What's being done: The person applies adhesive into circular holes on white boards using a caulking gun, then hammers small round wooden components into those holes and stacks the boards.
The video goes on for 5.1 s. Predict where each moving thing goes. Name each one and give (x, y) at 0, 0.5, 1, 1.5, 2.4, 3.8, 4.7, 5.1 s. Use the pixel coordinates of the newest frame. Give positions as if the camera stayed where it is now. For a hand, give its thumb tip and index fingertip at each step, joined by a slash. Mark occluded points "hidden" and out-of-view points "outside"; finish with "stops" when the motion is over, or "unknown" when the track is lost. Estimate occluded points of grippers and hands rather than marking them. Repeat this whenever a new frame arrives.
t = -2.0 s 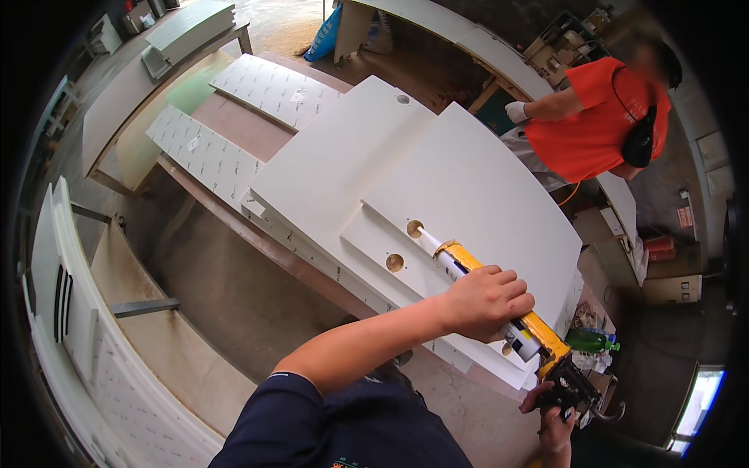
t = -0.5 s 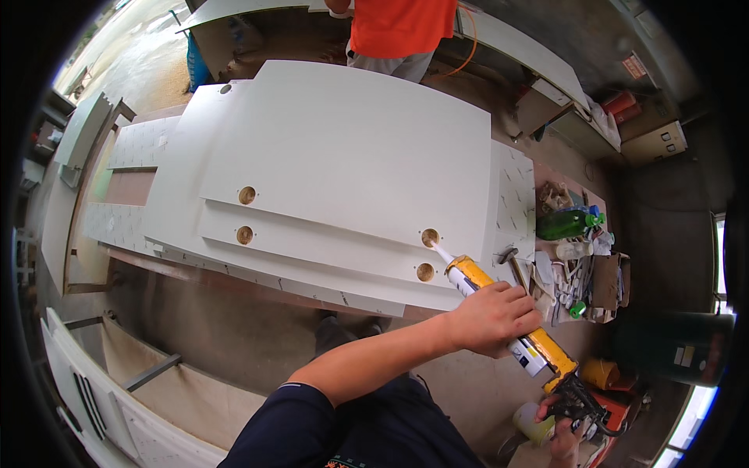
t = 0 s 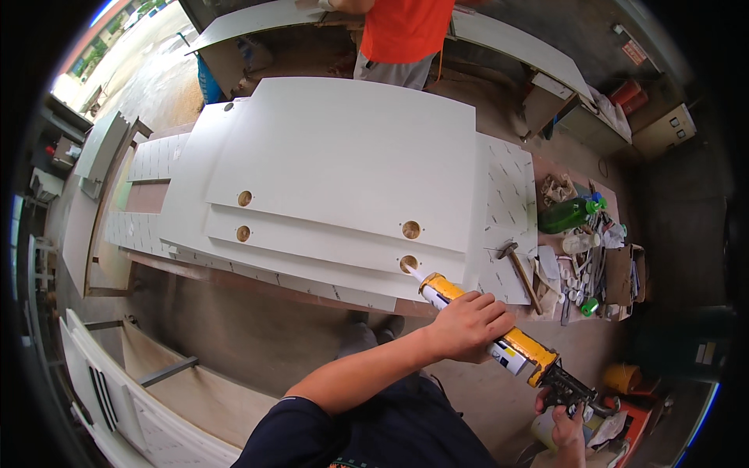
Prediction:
yellow caulking gun: (506, 343) (549, 351) (557, 298) (547, 274) (543, 267) stops
round white plastic cap: hidden hidden hidden hidden hidden (249, 233) (251, 198) (253, 198)
round white plastic cap: hidden hidden hidden hidden (580, 299) hidden (411, 266) (419, 265)
left hand: (491, 339)/(507, 323) (516, 351)/(546, 326) (535, 299)/(542, 287) (531, 277)/(539, 265) (561, 277)/(569, 266) (260, 247)/(256, 225) (251, 207)/(251, 210) (254, 203)/(250, 208)
right hand: (562, 408)/(548, 389) (609, 423)/(579, 413) (586, 334)/(587, 328) (581, 285)/(582, 280) (580, 306)/(581, 306) (421, 250)/(422, 234) (415, 262)/(420, 263) (424, 261)/(428, 263)

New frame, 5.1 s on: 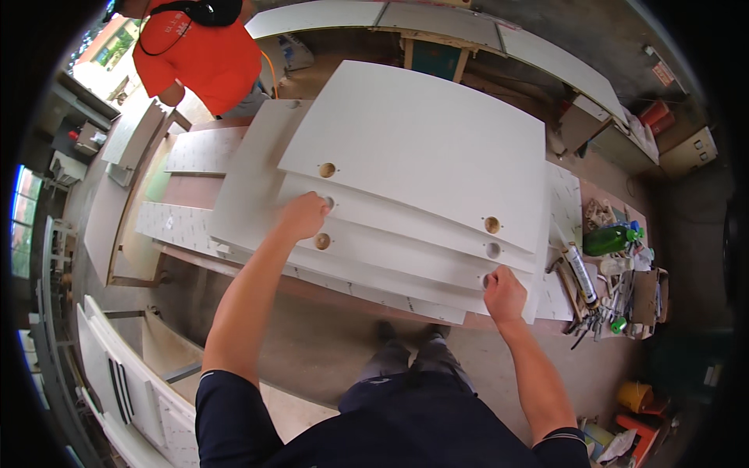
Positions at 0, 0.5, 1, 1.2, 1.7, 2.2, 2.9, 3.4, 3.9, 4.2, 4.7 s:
round white plastic cap: hidden hidden hidden (301, 228) (291, 232) (311, 243) (321, 240) (321, 239) hidden hidden hidden
left hand: (324, 208)/(318, 213) (326, 206)/(305, 204) (325, 201)/(306, 207) (310, 216)/(308, 229) (296, 228)/(296, 225) (315, 242)/(309, 235) (335, 266)/(330, 245) (336, 269)/(333, 248) (337, 241)/(334, 219) (342, 232)/(335, 215) (341, 246)/(328, 225)
right hand: (491, 277)/(495, 279) (490, 294)/(487, 281) (488, 311)/(483, 283) (486, 313)/(483, 281) (488, 314)/(486, 279) (488, 315)/(486, 280) (488, 316)/(486, 281) (487, 315)/(486, 284) (497, 281)/(496, 256) (490, 281)/(487, 254) (485, 287)/(486, 264)

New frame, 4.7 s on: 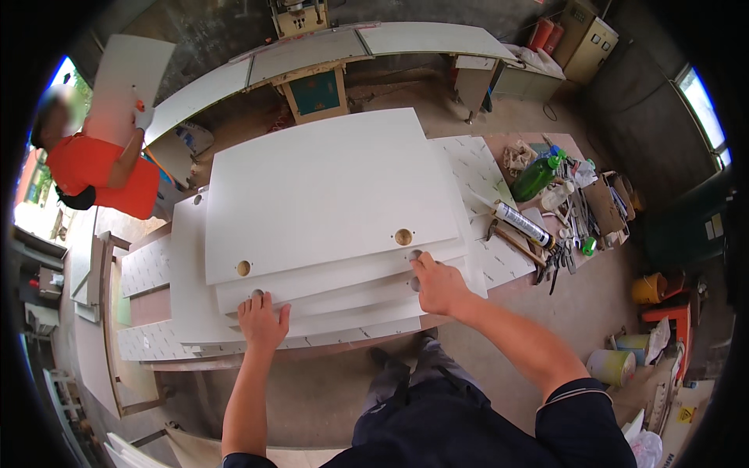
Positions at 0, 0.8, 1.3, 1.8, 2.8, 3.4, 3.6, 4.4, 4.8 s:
wooden-handled hammer: (515, 242) (507, 243) (545, 304) (583, 303) (596, 273) (483, 273) (453, 297) (456, 271) (455, 265)
strip of white plastic plugs: hidden hidden (564, 217) (564, 217) (579, 254) (459, 324) (432, 333) (356, 285) (357, 287)
left hand: (286, 308)/(267, 294) (352, 320)/(343, 304) (559, 243)/(551, 238) (554, 225)/(544, 225) (581, 278)/(575, 281) (452, 366)/(452, 360) (423, 332)/(428, 319) (404, 261)/(400, 264) (404, 260)/(402, 262)
right hand: (427, 286)/(419, 265) (519, 272)/(518, 253) (548, 331)/(543, 321) (580, 328)/(580, 323) (591, 278)/(580, 278) (461, 318)/(467, 311) (431, 346)/(442, 339) (476, 299)/(472, 291) (475, 294)/(470, 282)

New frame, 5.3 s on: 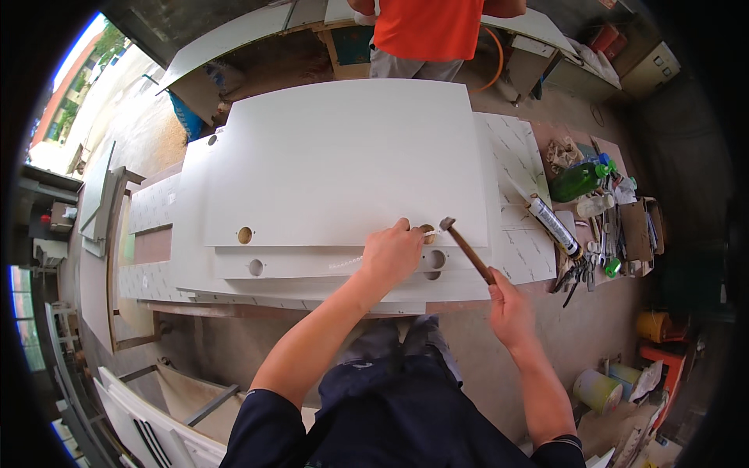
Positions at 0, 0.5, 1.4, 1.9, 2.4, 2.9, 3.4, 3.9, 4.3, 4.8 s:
wooden-handled hammer: (470, 254) (467, 253) (449, 245) (444, 248) (313, 244) (305, 240) (298, 242) (294, 240) (280, 242) (275, 247)
strip of white plastic plugs: (363, 257) (346, 254) (345, 248) (277, 266) (218, 254) (219, 246) (206, 250) (206, 250) (208, 253) (199, 265)
left hand: (417, 235)/(414, 237) (399, 234)/(396, 238) (401, 235)/(396, 238) (324, 237)/(324, 238) (264, 236)/(264, 238) (267, 239)/(267, 238) (253, 239)/(253, 241) (252, 237)/(252, 240) (252, 235)/(253, 238) (242, 250)/(242, 252)
right hand: (492, 286)/(491, 266) (490, 284)/(489, 268) (474, 279)/(471, 264) (470, 275)/(467, 260) (336, 271)/(336, 256) (314, 272)/(315, 254) (318, 278)/(317, 260) (315, 272)/(314, 256) (300, 265)/(300, 248) (298, 271)/(296, 254)

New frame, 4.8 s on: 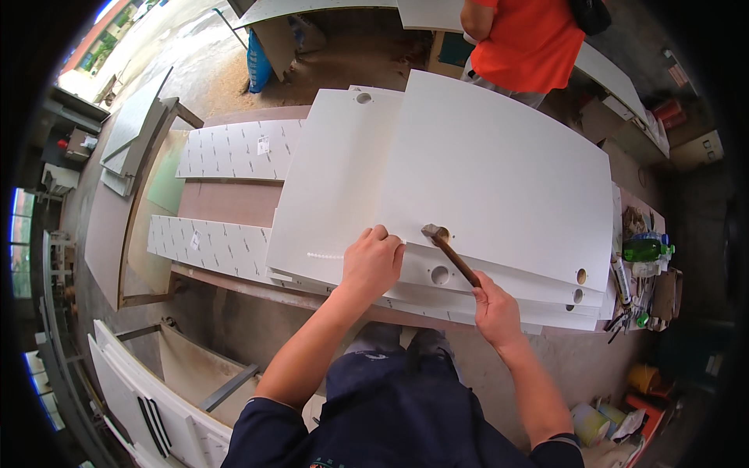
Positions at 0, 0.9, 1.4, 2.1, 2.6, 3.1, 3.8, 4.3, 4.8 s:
wooden-handled hammer: (456, 260) (553, 266) (560, 272) (562, 363) (581, 344) (599, 311) (590, 304) stops
strip of white plastic plugs: (343, 256) (379, 258) (371, 289) outside (596, 389) (579, 276) (538, 274) (537, 276) (571, 269)
white board with two holes: (509, 173) (513, 186) (522, 211) (505, 282) stops
left hand: (400, 250)/(396, 252) (438, 273)/(441, 251) (427, 290)/(432, 268) unknown
right hand: (484, 292)/(484, 274) (548, 291)/(560, 277) (562, 298)/(568, 291) (553, 382)/(554, 377) (574, 365)/(571, 359) (599, 339)/(592, 333) (592, 334)/(592, 324) (600, 333)/(602, 320) (601, 333)/(603, 319)

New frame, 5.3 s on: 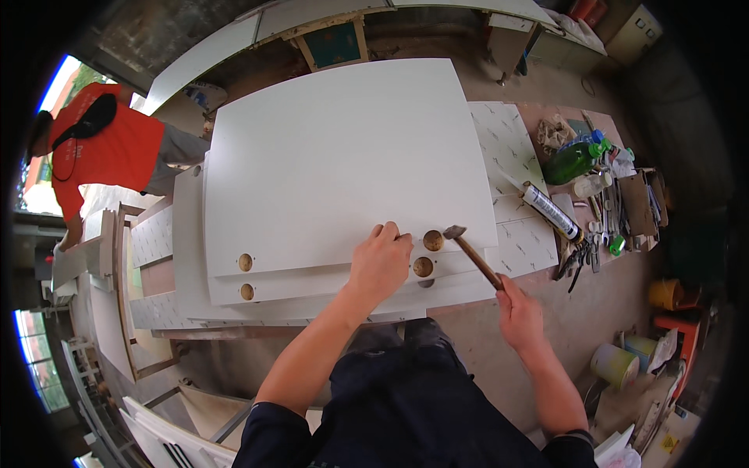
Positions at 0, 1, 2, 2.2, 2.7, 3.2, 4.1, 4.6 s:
wooden-handled hammer: (477, 260) (473, 258) (396, 259) (330, 264) (304, 263) (304, 266) (285, 257) (278, 262)
strip of white plastic plugs: hidden hidden (261, 266) (276, 259) (239, 303) (228, 306) (230, 304) (217, 328)
left hand: (407, 252)/(407, 246) (409, 247)/(410, 245) (261, 270)/(261, 268) (269, 266)/(271, 262) (270, 261)/(272, 259) (254, 262)/(256, 263) (256, 263)/(257, 264) (238, 282)/(239, 281)
right hand: (505, 297)/(504, 278) (487, 292)/(486, 273) (423, 291)/(422, 274) (355, 295)/(356, 280) (328, 294)/(327, 276) (333, 292)/(329, 275) (305, 289)/(297, 270) (306, 283)/(299, 265)

